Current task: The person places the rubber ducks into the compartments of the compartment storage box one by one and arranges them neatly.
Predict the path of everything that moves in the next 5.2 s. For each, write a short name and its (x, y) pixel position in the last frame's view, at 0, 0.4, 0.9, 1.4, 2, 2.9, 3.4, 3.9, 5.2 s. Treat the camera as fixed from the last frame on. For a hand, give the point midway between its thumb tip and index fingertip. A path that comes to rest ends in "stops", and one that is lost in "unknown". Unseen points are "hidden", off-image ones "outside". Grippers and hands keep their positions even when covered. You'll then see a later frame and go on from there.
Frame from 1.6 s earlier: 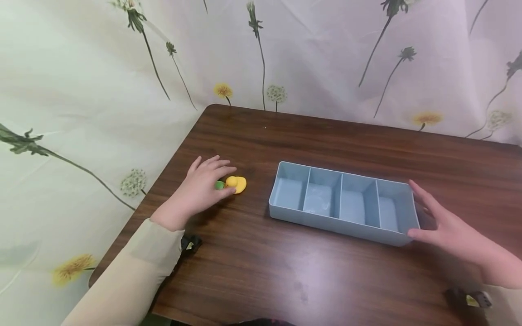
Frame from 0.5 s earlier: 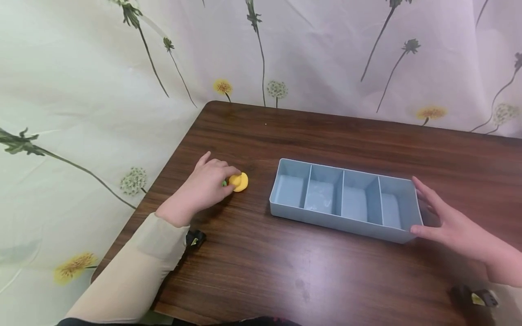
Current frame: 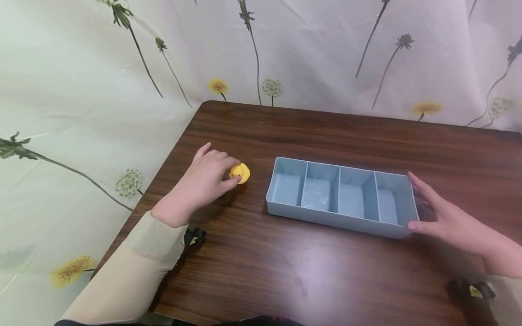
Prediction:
yellow rubber duck: (240, 174) (260, 165) (275, 163) (285, 170) (293, 178) (294, 183) (294, 186) stops
left hand: (228, 174) (247, 166) (263, 165) (274, 172) (283, 180) (281, 185) (279, 186) (279, 187) (279, 190)

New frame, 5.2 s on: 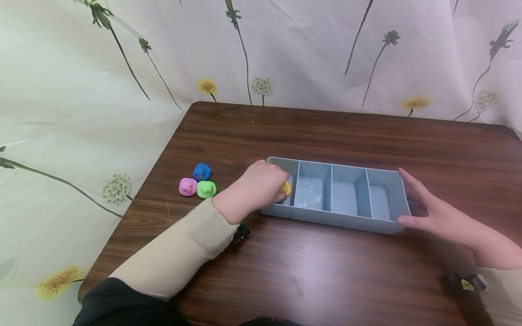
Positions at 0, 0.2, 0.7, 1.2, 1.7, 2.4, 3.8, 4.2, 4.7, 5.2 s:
green rubber duck: (206, 189) (206, 189) (206, 189) (206, 189) (206, 189) (206, 194) (224, 181) (233, 173) (246, 163) (270, 163)
left hand: (270, 191) (270, 191) (271, 192) (272, 190) (251, 160) (195, 185) (210, 183) (219, 175) (233, 164) (261, 164)

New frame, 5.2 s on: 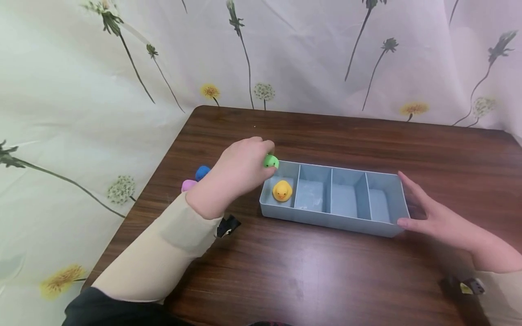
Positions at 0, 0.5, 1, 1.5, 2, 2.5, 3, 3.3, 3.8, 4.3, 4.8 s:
green rubber duck: (271, 162) (288, 166) (306, 175) (319, 183) (321, 187) (321, 190) stops
left hand: (262, 164) (281, 168) (295, 178) (309, 184) (307, 188) (310, 190) (309, 193) (309, 195) (309, 195) (308, 193) (306, 189)

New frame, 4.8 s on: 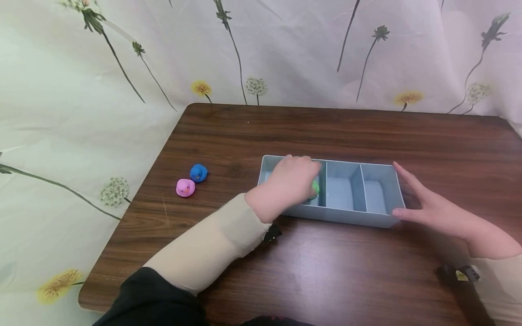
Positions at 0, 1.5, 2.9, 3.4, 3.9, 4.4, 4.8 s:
pink rubber duck: (185, 187) (185, 187) (184, 179) (205, 162) (249, 150) (289, 154) (308, 159)
left hand: (300, 184) (171, 172) (176, 180) (192, 162) (238, 153) (275, 157) (293, 159)

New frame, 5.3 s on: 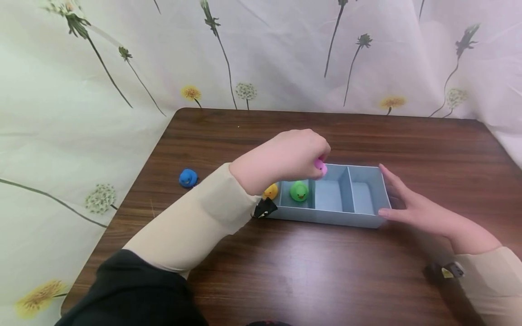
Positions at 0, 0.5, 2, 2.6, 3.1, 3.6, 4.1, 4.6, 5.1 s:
pink rubber duck: (321, 168) (333, 175) (339, 190) (337, 192) (336, 194) (336, 194) (335, 194) (335, 194) (327, 192)
left hand: (305, 167) (317, 174) (326, 186) (326, 186) (325, 187) (324, 188) (324, 189) (323, 188) (321, 182)

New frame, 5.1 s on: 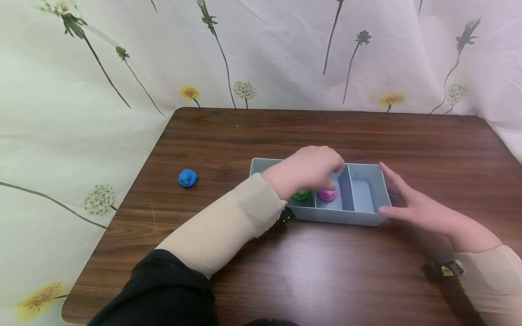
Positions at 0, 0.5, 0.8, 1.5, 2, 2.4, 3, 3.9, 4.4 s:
blue rubber duck: (188, 177) (188, 177) (188, 177) (188, 177) (188, 177) (187, 178) (187, 178) (190, 174) (195, 170)
left hand: (320, 181) (284, 156) (263, 150) (189, 151) (171, 168) (174, 176) (178, 179) (179, 175) (185, 172)

